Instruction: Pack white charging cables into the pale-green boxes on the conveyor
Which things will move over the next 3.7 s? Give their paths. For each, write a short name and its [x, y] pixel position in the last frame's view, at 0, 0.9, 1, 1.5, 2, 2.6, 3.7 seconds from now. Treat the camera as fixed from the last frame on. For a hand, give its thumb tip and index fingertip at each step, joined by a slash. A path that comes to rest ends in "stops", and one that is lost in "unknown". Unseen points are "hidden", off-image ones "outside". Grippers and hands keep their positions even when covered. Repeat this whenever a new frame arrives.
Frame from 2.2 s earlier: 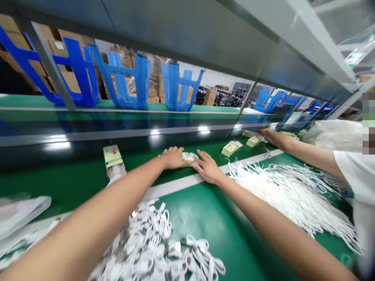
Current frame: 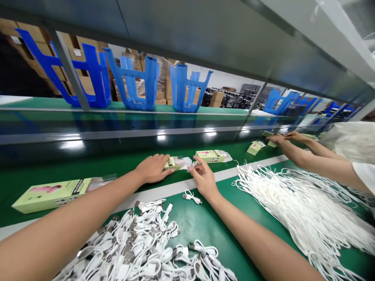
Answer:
pale-green box: [173, 163] [184, 160] [186, 160] [194, 158] [194, 157] [177, 148] [175, 154]
pale-green box: [56, 194] [56, 194] [56, 194] [56, 194] [56, 194] [56, 194] [153, 170]
coiled white charging cable: [193, 165] [192, 158] [194, 158] [201, 157] hidden hidden hidden
coiled white charging cable: [192, 197] [192, 197] [192, 197] [192, 197] [192, 197] [192, 197] [178, 162]
left hand: [175, 170]/[170, 161] [187, 164]/[182, 160] [188, 164]/[183, 159] [195, 161]/[190, 157] [194, 162]/[192, 156] [178, 153]/[176, 146] [156, 177]/[155, 168]
right hand: [191, 168]/[191, 160] [192, 158]/[189, 155] [196, 157]/[194, 155] [201, 157]/[200, 157] [206, 160]/[202, 160] [184, 153]/[181, 150] [176, 165]/[174, 159]

